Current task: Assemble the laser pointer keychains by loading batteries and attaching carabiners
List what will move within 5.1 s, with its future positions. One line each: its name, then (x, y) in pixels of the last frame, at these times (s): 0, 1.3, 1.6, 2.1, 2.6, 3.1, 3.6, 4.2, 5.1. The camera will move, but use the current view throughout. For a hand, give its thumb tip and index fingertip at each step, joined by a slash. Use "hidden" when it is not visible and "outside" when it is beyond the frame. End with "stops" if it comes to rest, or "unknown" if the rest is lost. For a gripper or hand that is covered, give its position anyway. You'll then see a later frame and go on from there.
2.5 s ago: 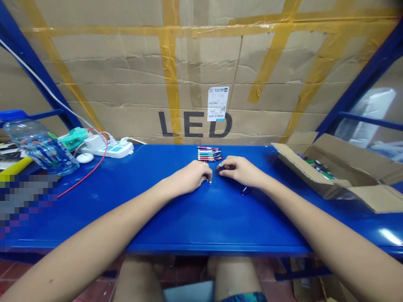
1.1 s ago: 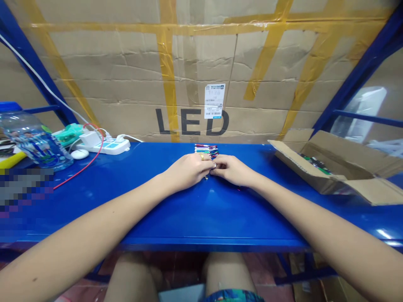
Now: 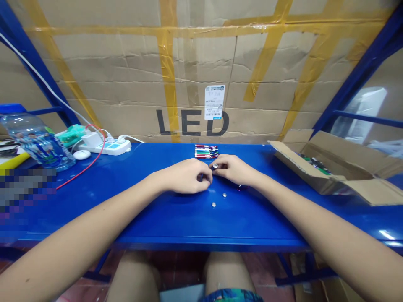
purple laser pointer: (219, 167) (218, 167) (218, 167) (219, 166) (218, 168) (212, 161) (189, 144) (198, 154) (201, 162)
silver button battery: (213, 205) (213, 165) (214, 165) hidden hidden hidden hidden hidden hidden
silver button battery: (224, 195) (224, 195) (224, 195) (223, 196) (213, 167) hidden hidden hidden hidden
silver laser pointer tip: hidden hidden hidden (189, 170) (189, 170) (190, 170) (190, 171) (207, 153) (207, 162)
left hand: (206, 184)/(211, 187) (212, 166)/(214, 166) (210, 165)/(213, 164) (219, 195)/(220, 198) (212, 167)/(214, 168) (205, 154)/(204, 155) (191, 140)/(192, 139) (205, 159)/(204, 157) (205, 164)/(206, 164)
right hand: (215, 171)/(208, 171) (211, 173)/(210, 173) (212, 172)/(212, 173) (215, 172)/(208, 173) (210, 173)/(209, 174) (202, 166)/(201, 167) (195, 168)/(191, 174) (211, 156)/(211, 161) (208, 163)/(211, 168)

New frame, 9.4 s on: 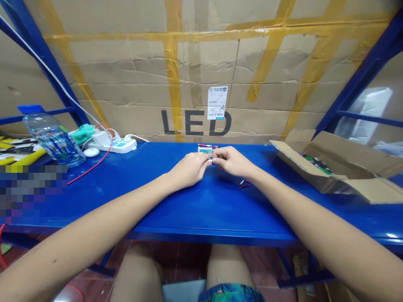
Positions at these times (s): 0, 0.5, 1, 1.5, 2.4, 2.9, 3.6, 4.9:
purple laser pointer: (210, 159) (208, 158) (204, 157) (202, 158) (202, 156) (203, 156) (209, 154) (206, 159)
purple carabiner with end cap: (244, 185) (244, 185) (243, 184) (218, 178) (213, 163) (214, 157) (216, 154) (215, 165)
left hand: (209, 162)/(210, 166) (209, 159)/(209, 163) (208, 160)/(211, 158) (206, 162)/(209, 159) (209, 160)/(202, 163) (210, 160)/(200, 163) (211, 156)/(207, 157) (209, 161)/(207, 156)
right hand: (213, 161)/(219, 165) (211, 158)/(214, 164) (243, 191)/(248, 184) (216, 179)/(222, 180) (214, 164)/(214, 162) (211, 157)/(218, 158) (217, 153)/(221, 157) (210, 162)/(212, 167)

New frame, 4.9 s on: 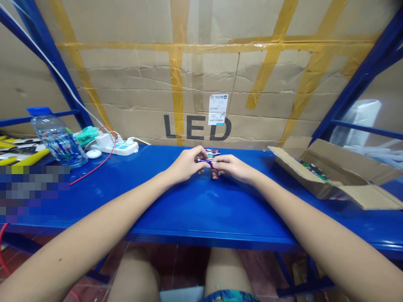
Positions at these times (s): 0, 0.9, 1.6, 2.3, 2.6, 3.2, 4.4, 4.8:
purple laser pointer: (207, 163) (215, 160) (215, 162) (214, 163) (214, 163) (215, 161) (214, 163) (227, 146)
left hand: (209, 165)/(207, 160) (184, 133)/(203, 142) (187, 140)/(202, 153) (186, 140)/(203, 153) (187, 140)/(203, 153) (187, 140)/(204, 154) (186, 140)/(204, 154) (192, 142)/(197, 152)
right hand: (211, 166)/(212, 171) (217, 161)/(217, 168) (216, 164)/(217, 171) (216, 163)/(218, 171) (217, 163)/(218, 171) (217, 163)/(219, 170) (214, 163)/(223, 169) (228, 148)/(230, 155)

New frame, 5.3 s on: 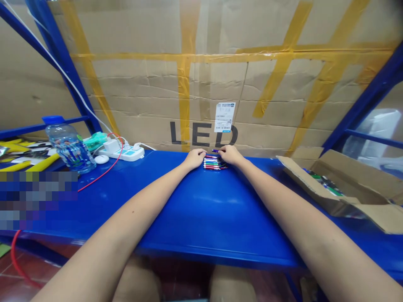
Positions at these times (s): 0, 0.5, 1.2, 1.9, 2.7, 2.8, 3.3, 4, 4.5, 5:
left hand: (204, 152)/(208, 154) (206, 155)/(209, 158) (202, 155)/(208, 153) (201, 157)/(207, 153) (195, 161)/(196, 160) (194, 162)/(196, 160) (194, 163)/(197, 160) (194, 163)/(195, 160) (193, 168)/(194, 165) (182, 168)/(184, 169)
right hand: (219, 151)/(217, 155) (216, 154)/(213, 155) (219, 155)/(212, 156) (222, 156)/(213, 153) (239, 166)/(235, 166) (239, 167)/(236, 167) (244, 168)/(238, 168) (242, 170)/(238, 171) stops

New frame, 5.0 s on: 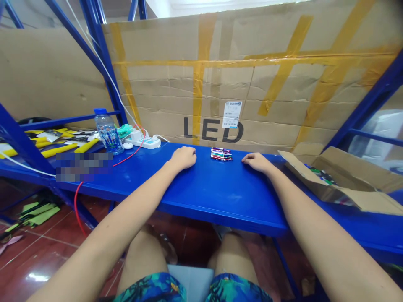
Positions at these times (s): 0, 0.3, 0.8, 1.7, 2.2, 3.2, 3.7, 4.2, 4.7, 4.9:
red laser pointer keychain: (219, 159) (219, 159) (219, 159) (222, 159) (224, 159) (224, 157) (225, 158) (226, 155) (231, 157) (231, 157)
left hand: (193, 154)/(194, 156) (109, 149)/(100, 152) (111, 144)/(99, 145) (222, 160)/(219, 159) (221, 157)/(223, 157) (223, 158)/(228, 156) (221, 158)/(224, 162) (220, 156)/(219, 161) (218, 162)/(218, 165) (217, 162)/(219, 167)
right hand: (245, 162)/(242, 163) (245, 162)/(241, 163) (243, 159)/(239, 160) (226, 160)/(224, 160) (221, 158)/(225, 163) (224, 159)/(226, 160) (223, 158)/(221, 161) (225, 155)/(220, 158) (229, 160)/(229, 162) (229, 162)/(229, 163)

